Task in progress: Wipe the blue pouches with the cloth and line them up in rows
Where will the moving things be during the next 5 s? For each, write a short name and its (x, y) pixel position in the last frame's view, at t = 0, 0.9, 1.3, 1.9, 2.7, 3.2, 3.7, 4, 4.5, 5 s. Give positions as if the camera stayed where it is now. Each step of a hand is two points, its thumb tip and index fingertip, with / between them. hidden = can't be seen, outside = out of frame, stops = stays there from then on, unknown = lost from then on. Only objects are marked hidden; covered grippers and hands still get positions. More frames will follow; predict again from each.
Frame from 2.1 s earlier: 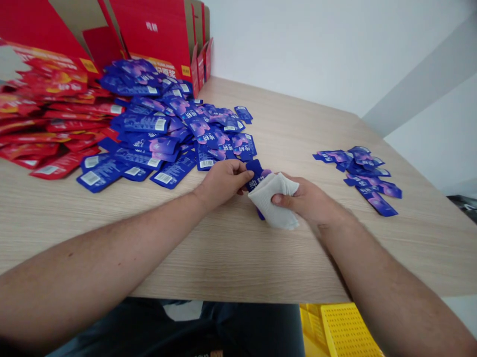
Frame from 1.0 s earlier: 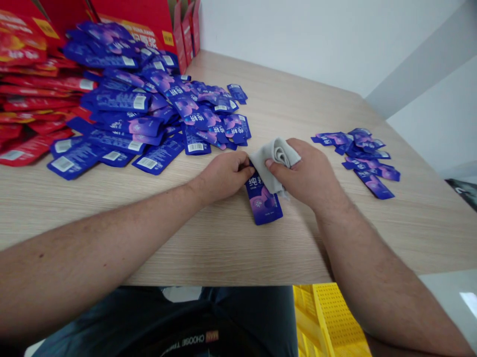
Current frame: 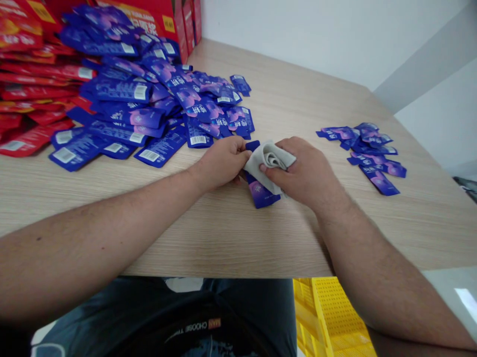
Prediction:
folded light grey cloth: (268, 165) (274, 157) (282, 180) (274, 171) (277, 161) (296, 147) (259, 181) (256, 180) (265, 194) (299, 145)
blue pouch: (261, 184) (258, 184) (251, 174) (258, 190) (250, 194) (252, 184) (251, 171) (251, 163) (252, 164) (255, 173)
left hand: (252, 155)/(248, 159) (255, 159)/(251, 161) (245, 153)/(246, 149) (252, 165)/(249, 159) (256, 170)/(261, 178) (255, 164)/(258, 168) unknown
right hand: (263, 170)/(266, 166) (269, 158)/(271, 154) (275, 190)/(274, 180) (266, 177)/(270, 167) (269, 158)/(279, 156) (282, 148)/(290, 146) (255, 177)/(264, 173) (253, 184)/(259, 180) (264, 201)/(262, 194) (291, 143)/(297, 140)

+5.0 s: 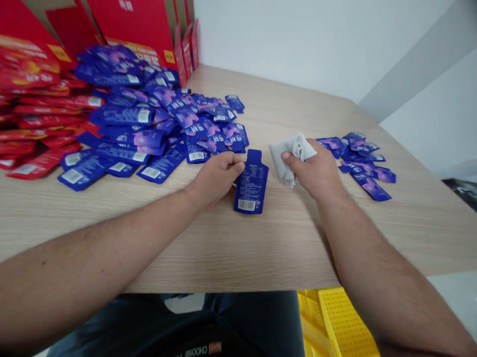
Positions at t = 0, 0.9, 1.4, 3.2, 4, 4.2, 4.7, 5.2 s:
folded light grey cloth: (291, 157) (280, 168) (288, 162) hidden (273, 186) (298, 163) (279, 173) (278, 197)
blue pouch: (252, 184) (212, 91) stops
blue pouch: (372, 186) (372, 186) (372, 186) hidden (273, 164) (253, 173) (251, 181) (249, 193)
left hand: (244, 165)/(244, 169) (204, 133)/(208, 128) (229, 158)/(233, 159) (232, 168)/(237, 168) (234, 173)/(240, 174) (237, 177)/(243, 174) (236, 189)/(246, 174) (237, 190)/(250, 178)
right hand: (283, 156)/(289, 153) (273, 165)/(276, 163) (285, 159)/(288, 162) unknown

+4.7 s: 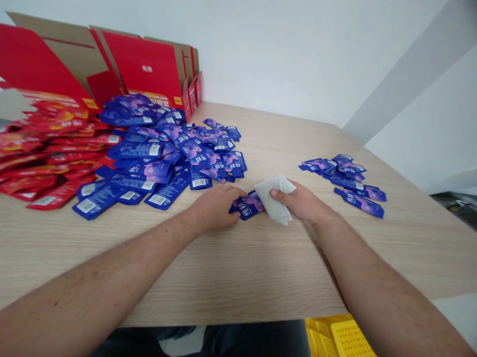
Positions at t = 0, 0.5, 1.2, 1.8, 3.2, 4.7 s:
folded light grey cloth: (275, 196) (275, 220) (263, 211) (257, 203) (257, 202) (255, 217)
blue pouch: (250, 205) (248, 217) (240, 194) (245, 221) (246, 231) (241, 214)
left hand: (237, 213)/(246, 197) (237, 213)/(249, 201) (236, 187)/(235, 190) (243, 195)/(239, 202) (240, 211)/(250, 210) (238, 191)/(238, 192)
right hand: (266, 193)/(265, 191) (266, 220)/(261, 217) (254, 209)/(251, 205) (259, 207)/(255, 201) (259, 204)/(255, 198) (255, 222)/(251, 218)

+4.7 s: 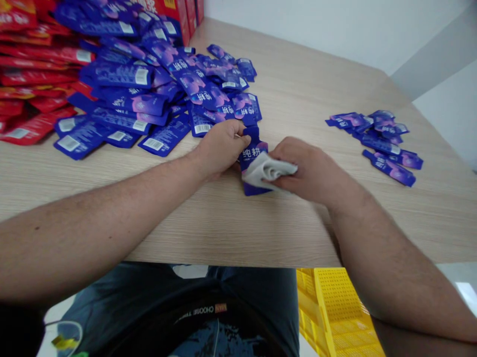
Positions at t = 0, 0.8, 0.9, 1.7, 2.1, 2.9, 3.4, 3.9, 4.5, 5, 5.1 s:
folded light grey cloth: (267, 172) (297, 147) (293, 152) (299, 138) (291, 145) (286, 149) (287, 147) (285, 146) (282, 152) stops
blue pouch: (254, 162) (236, 169) (246, 171) (262, 176) (254, 182) (252, 182) (251, 180) (250, 180) (249, 183) stops
left hand: (248, 142)/(248, 143) (250, 146)/(248, 140) (250, 149)/(250, 138) (259, 159)/(266, 161) (261, 159)/(262, 165) stops
right hand: (266, 178)/(262, 173) (281, 155)/(288, 146) (275, 162)/(282, 152) (287, 141)/(291, 134) (278, 150)/(282, 144) (276, 153)/(281, 147) (276, 153)/(282, 148) (276, 154)/(281, 149) (274, 155)/(282, 151) stops

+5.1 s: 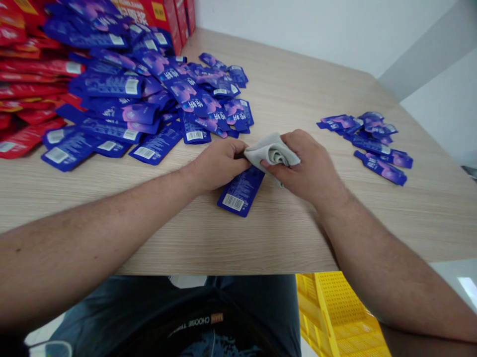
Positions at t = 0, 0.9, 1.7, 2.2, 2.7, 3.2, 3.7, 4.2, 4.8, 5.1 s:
folded light grey cloth: (271, 156) (265, 159) (238, 200) (245, 188) (253, 173) (307, 132) (263, 160) (298, 139) (295, 138) (290, 143)
blue pouch: (241, 189) (242, 179) (241, 159) (249, 176) (229, 165) (248, 174) (246, 187) (241, 166) (224, 145) (186, 68)
left hand: (251, 165)/(255, 168) (251, 154)/(253, 159) (238, 145)/(235, 148) (251, 151)/(249, 152) (242, 141)/(244, 141) (249, 148)/(245, 150) (253, 157)/(249, 162) (237, 140)/(237, 146) (208, 126)/(218, 128) (185, 85)/(179, 62)
right hand: (266, 162)/(274, 158) (262, 169)/(263, 165) (245, 198)/(235, 192) unknown

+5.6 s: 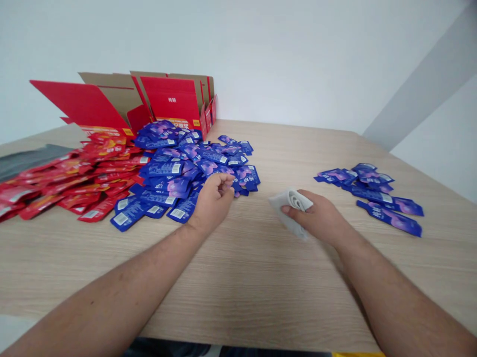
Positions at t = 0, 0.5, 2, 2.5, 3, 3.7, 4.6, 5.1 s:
folded light grey cloth: (291, 210) (287, 224) (287, 224) (287, 224) (287, 224) (286, 223) (275, 209) (265, 217)
blue pouch: (391, 218) (391, 218) (377, 199) (311, 199) (262, 220) (254, 216) (258, 226) (255, 231)
left hand: (230, 189)/(231, 179) (236, 196)/(240, 189) (243, 202)/(247, 201) (256, 201)/(259, 193) (255, 203)/(251, 213) (249, 199)/(245, 210) (255, 206)/(251, 209) (255, 207)/(251, 209)
right hand: (282, 208)/(285, 208) (306, 191)/(305, 186) (362, 190)/(368, 195) (332, 169)/(333, 177) (286, 190)/(288, 195) (282, 228)/(281, 220) (270, 217)/(267, 207) (266, 222)/(263, 211)

